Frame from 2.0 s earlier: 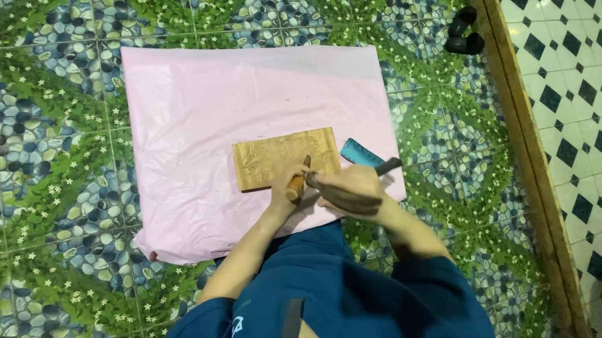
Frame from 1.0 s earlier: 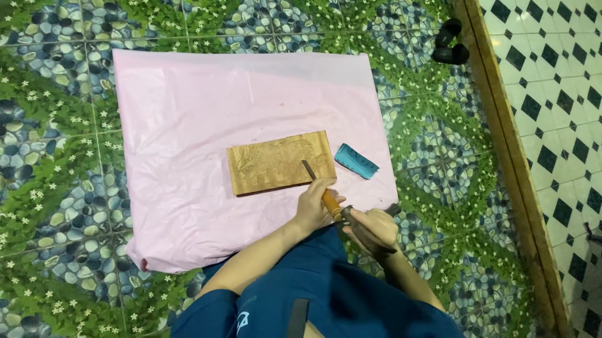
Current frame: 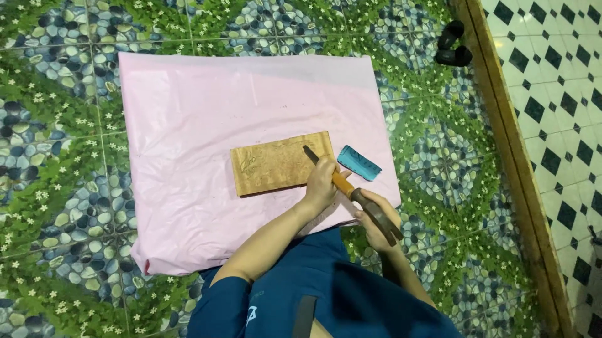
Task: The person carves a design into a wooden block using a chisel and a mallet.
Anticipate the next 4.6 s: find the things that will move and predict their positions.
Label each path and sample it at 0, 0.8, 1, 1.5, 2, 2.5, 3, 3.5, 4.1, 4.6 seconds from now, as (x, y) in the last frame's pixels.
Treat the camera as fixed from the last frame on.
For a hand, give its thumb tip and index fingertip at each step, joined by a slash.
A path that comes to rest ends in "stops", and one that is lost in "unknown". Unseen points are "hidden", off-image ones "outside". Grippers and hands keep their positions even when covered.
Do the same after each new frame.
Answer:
chisel with orange wooden handle: (329, 172) (328, 170) (332, 180) (330, 170) (326, 180) (325, 173) (322, 176) (326, 177) (324, 185) (310, 183)
left hand: (352, 174)/(335, 175) (346, 166)/(332, 171) (347, 178)/(337, 179) (346, 165)/(334, 171) (343, 175)/(330, 182) (343, 169)/(329, 174) (340, 171)/(328, 178) (337, 192)/(339, 175) (342, 190)/(337, 188) (320, 186)/(313, 185)
right hand: (356, 210)/(363, 193) (359, 200)/(366, 183) (366, 203)/(372, 186) (365, 202)/(373, 188) (358, 207)/(363, 191) (354, 220)/(358, 204) (368, 221)/(364, 194) (357, 208)/(353, 190) (373, 206)/(363, 191) (358, 213)/(359, 193)

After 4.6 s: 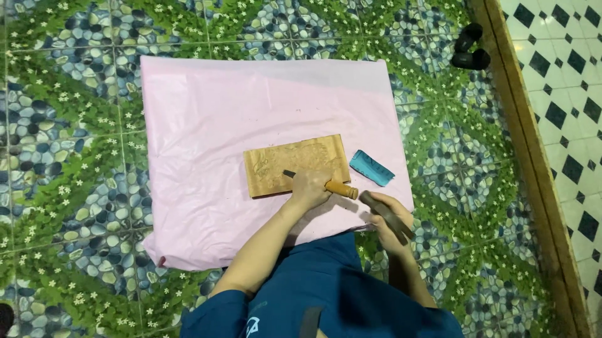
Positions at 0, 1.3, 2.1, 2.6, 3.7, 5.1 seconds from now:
chisel with orange wooden handle: (322, 184) (314, 166) (306, 165) (308, 164) (305, 167) (301, 165)
claw hammer: (387, 216) (386, 189) (367, 178) (380, 181) (378, 176) (371, 180)
left hand: (332, 187)/(326, 187) (327, 167)/(319, 171) (315, 161)/(314, 165) (314, 162)/(313, 166) (312, 165)/(312, 169) (307, 165)/(306, 166)
right hand: (371, 215)/(372, 196) (362, 185)/(371, 168) (343, 177)/(349, 159) (351, 180)/(357, 162) (350, 175)/(356, 156) (344, 182)/(348, 160)

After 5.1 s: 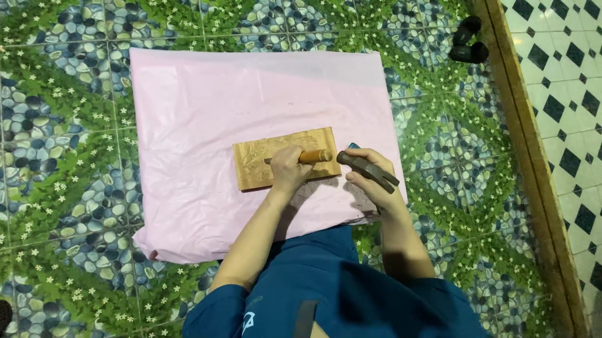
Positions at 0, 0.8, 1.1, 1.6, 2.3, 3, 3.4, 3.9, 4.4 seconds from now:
chisel with orange wooden handle: (299, 158) (304, 174) (308, 168) (308, 164) (305, 162) (303, 157) (302, 154) stops
claw hammer: (370, 171) (370, 204) (369, 192) (375, 184) (372, 181) (367, 175) (366, 172) (358, 168) (359, 169)
left hand: (305, 157)/(304, 159) (331, 179)/(326, 172) (337, 174)/(329, 165) (337, 170)/(326, 162) (330, 169)/(321, 158) (323, 157)/(318, 156) (325, 155)/(319, 152) (322, 147)/(316, 147) (324, 149)/(317, 147)
right hand: (342, 173)/(346, 151) (347, 203)/(350, 191) (350, 191)/(358, 175) (352, 182)/(359, 167) (349, 177)/(356, 163) (343, 172)/(350, 157) (343, 167)/(351, 153) (332, 165)/(340, 150) (334, 167)/(340, 152)

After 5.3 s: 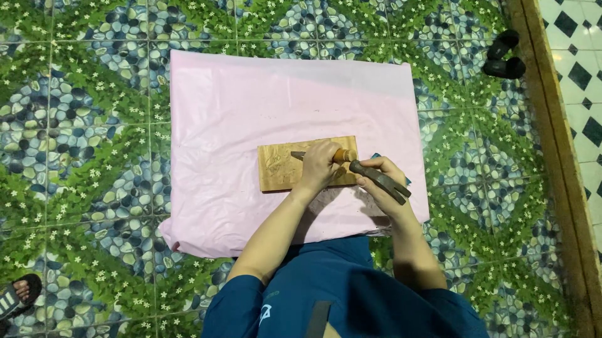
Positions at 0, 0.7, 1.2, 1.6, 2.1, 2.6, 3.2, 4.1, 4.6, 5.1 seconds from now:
chisel with orange wooden handle: (324, 155) (324, 155) (324, 155) (323, 155) (323, 155) (324, 156) (337, 162) (336, 151) stops
claw hammer: (381, 180) (383, 175) (382, 176) (382, 176) (382, 176) (389, 172) (406, 179) (402, 172) (401, 166) (405, 163)
left hand: (348, 155)/(340, 154) (346, 155)/(340, 153) (346, 155)/(340, 154) (345, 155)/(340, 154) (345, 154)/(340, 154) (345, 154)/(340, 154) (359, 167)/(356, 159) (358, 154)/(353, 150) (363, 153)/(357, 148) (359, 148)/(353, 145)
right hand: (357, 177)/(364, 162) (358, 172)/(365, 157) (357, 172)/(364, 158) (357, 172)/(363, 158) (357, 172)/(363, 157) (363, 166)/(371, 152) (380, 172)/(391, 159) (378, 164)/(389, 153) (377, 158)/(388, 145) (378, 154)/(389, 141)

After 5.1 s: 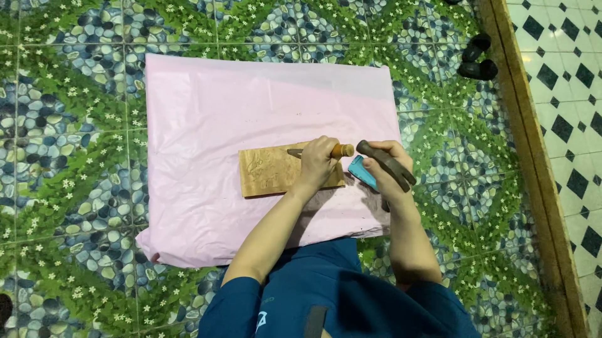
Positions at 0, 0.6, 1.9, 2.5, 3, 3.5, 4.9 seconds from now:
chisel with orange wooden handle: (322, 151) (320, 152) (319, 150) (334, 170) (330, 176) stops
claw hammer: (388, 164) (389, 164) (379, 160) (400, 179) (393, 199) stops
left hand: (343, 151)/(337, 147) (343, 152)/(337, 150) (344, 148)/(337, 146) (355, 171)/(353, 166) (351, 177)/(348, 171) stops
right hand: (361, 157)/(372, 143) (364, 155)/(375, 142) (356, 152)/(366, 138) (375, 175)/(385, 160) (371, 192)/(381, 178) (364, 194)/(374, 177) (364, 193)/(369, 174)

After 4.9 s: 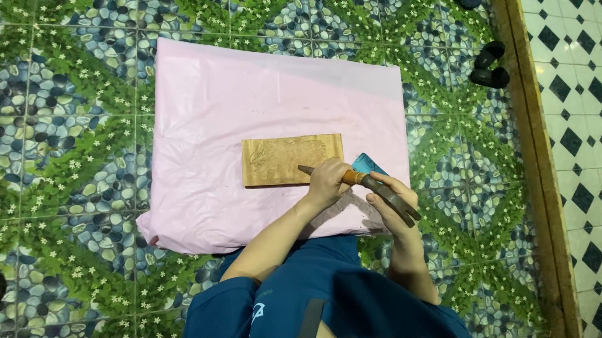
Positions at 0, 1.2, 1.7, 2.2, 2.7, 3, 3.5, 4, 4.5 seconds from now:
chisel with orange wooden handle: (332, 174) (332, 174) (331, 175) (339, 169) (343, 162) (340, 157) (336, 147) stops
claw hammer: (391, 198) (392, 199) (390, 201) (400, 195) (407, 187) (400, 181) (404, 170) (391, 167) (385, 163)
left hand: (356, 178)/(351, 172) (355, 178)/(351, 172) (355, 179)/(351, 172) (361, 174)/(358, 166) (364, 170)/(362, 160) (359, 166)/(359, 155) (358, 152)/(356, 144) stops
right hand: (368, 191)/(374, 172) (363, 198)/(373, 177) (365, 195)/(374, 175) (374, 186)/(385, 168) (383, 176)/(395, 158) (375, 173)/(387, 156) (378, 161)/(392, 144) (364, 162)/(374, 143) (357, 156)/(369, 138)

